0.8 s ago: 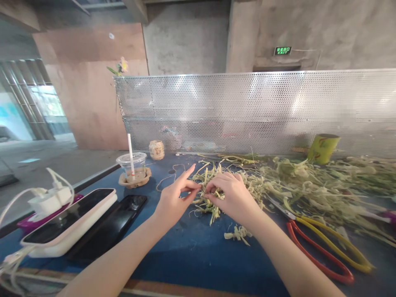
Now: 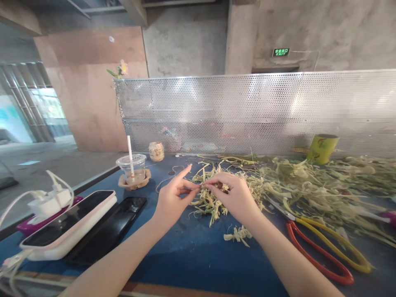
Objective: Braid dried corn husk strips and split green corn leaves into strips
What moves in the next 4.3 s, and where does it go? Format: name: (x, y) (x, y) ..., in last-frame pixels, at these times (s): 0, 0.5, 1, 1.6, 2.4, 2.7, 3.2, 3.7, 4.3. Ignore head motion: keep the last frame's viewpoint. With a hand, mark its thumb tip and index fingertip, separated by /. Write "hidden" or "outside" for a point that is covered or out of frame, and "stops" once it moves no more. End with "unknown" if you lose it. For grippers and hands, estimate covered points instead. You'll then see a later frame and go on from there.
small corn husk braid: (202, 188) (205, 188) (204, 189) (209, 201) (209, 204) (210, 213) (210, 211) (210, 208) (209, 206)
left hand: (197, 189)/(191, 165) (200, 191)/(195, 167) (201, 192)/(195, 167) (205, 200)/(200, 173) (208, 203)/(202, 179) (209, 213)/(214, 193) (208, 209)/(205, 180) (209, 206)/(204, 179) (208, 202)/(202, 178)
right hand: (208, 185)/(205, 187) (210, 183)/(207, 177) (210, 186)/(201, 187) (211, 201)/(209, 207) (214, 200)/(202, 197) (218, 211)/(199, 192) (214, 205)/(201, 182) (213, 200)/(200, 182) (213, 199)/(197, 178)

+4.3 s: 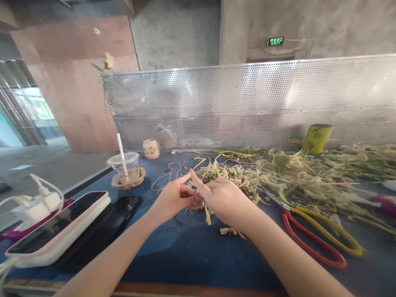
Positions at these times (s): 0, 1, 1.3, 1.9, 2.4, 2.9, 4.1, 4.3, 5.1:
small corn husk braid: (204, 202) (200, 193) (199, 193) (204, 201) (203, 201) (202, 194) (198, 198) stops
left hand: (202, 198)/(196, 174) (198, 190)/(189, 167) (196, 189)/(189, 169) (199, 196)/(199, 174) (201, 198)/(197, 174) (196, 192)/(191, 167) (193, 202)/(195, 173) (193, 203)/(196, 175) (192, 199)/(190, 167)
right hand: (208, 195)/(190, 174) (206, 190)/(206, 194) (202, 195)/(204, 202) (203, 199)/(204, 198) (205, 196)/(208, 202) (209, 191)/(206, 193) (204, 197)/(200, 189) (206, 199)/(199, 194) (207, 192)/(202, 184)

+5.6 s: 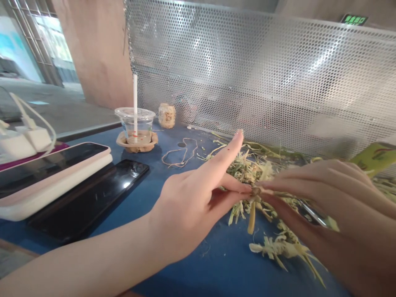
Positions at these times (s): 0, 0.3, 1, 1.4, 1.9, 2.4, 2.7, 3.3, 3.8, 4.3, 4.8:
small corn husk braid: (255, 196) (255, 196) (259, 196) (254, 193) (254, 192) (250, 192) (251, 195) (253, 197) (262, 222) (265, 232) (258, 214)
left hand: (245, 191)/(244, 131) (245, 193)/(247, 131) (247, 193)/(242, 137) (244, 194)/(246, 144) (243, 192)/(252, 143) (236, 190)/(244, 143) (236, 193)/(241, 143) (242, 191)/(241, 144) (252, 207)/(265, 151) (251, 213)/(280, 149) (242, 196)/(256, 150)
right hand: (273, 197)/(265, 188) (270, 201)/(255, 189) (268, 198)/(261, 188) (261, 199)/(256, 193) (263, 201)/(261, 202) (264, 195)/(252, 197) (263, 192)/(256, 194) (257, 178)/(251, 186) (273, 223)/(249, 206) (260, 232)/(248, 225) (257, 215)/(248, 211)

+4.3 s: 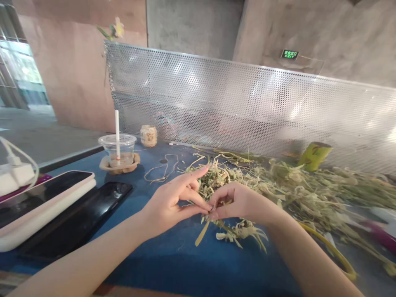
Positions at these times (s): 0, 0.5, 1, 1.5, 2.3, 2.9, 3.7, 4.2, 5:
small corn husk braid: (209, 216) (208, 206) (208, 209) (209, 199) (206, 197) (205, 193) (205, 189) (203, 187) (208, 185)
left hand: (204, 207)/(208, 164) (199, 196)/(204, 164) (199, 204)/(209, 179) (202, 203)/(200, 160) (203, 192)/(210, 170) (207, 180)/(186, 155) (207, 181)/(185, 156) (204, 181)/(184, 158) (207, 183)/(178, 157)
right hand: (209, 218)/(204, 216) (207, 207)/(204, 206) (209, 209)/(208, 210) (210, 197)/(210, 196) (207, 195)/(204, 195) (206, 192)/(205, 191) (201, 193)/(201, 194) (205, 185)/(202, 199) (210, 186)/(201, 188)

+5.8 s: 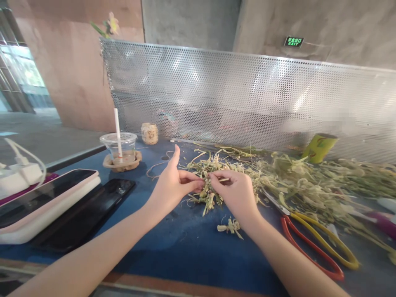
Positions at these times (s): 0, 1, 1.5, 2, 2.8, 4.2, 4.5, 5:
small corn husk braid: (207, 181) (207, 185) (207, 191) (203, 188) (209, 196) (209, 186) stops
left hand: (205, 182)/(176, 147) (204, 186)/(190, 156) (202, 193)/(190, 156) (198, 190)/(196, 156) (205, 201)/(197, 159) (201, 190)/(189, 149) (204, 193)/(180, 150) (203, 196)/(187, 148)
right hand: (211, 176)/(206, 181) (215, 174)/(211, 178) (209, 181)/(205, 186) (208, 184)/(204, 187) (207, 182)/(211, 186) (223, 168)/(208, 180) (201, 194)/(210, 196) (204, 196)/(206, 191)

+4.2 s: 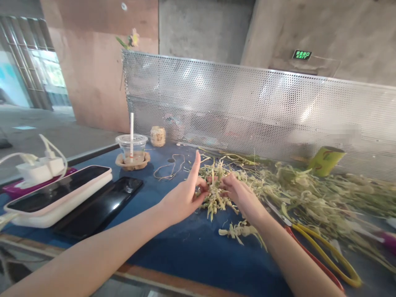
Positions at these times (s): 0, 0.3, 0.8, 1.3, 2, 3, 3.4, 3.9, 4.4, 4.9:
small corn husk braid: (214, 190) (213, 190) (213, 192) (210, 191) (210, 190) (209, 182) (207, 199) (213, 195) (209, 194) (209, 191)
left hand: (206, 193)/(197, 154) (209, 196)/(189, 154) (208, 199)/(196, 153) (210, 200)/(190, 159) (208, 199)/(192, 159) (198, 187)/(202, 169) (206, 195)/(216, 181) (211, 194)/(194, 158) (208, 197)/(200, 159) (210, 195)/(203, 166)
right hand: (228, 174)/(213, 184) (206, 197)/(214, 199) (209, 199)/(211, 194) (208, 194)/(216, 175) (207, 197)/(213, 175) (225, 178)/(213, 182) (208, 199)/(206, 202) (212, 191)/(211, 187) (215, 190)/(209, 177) (220, 189)/(213, 172)

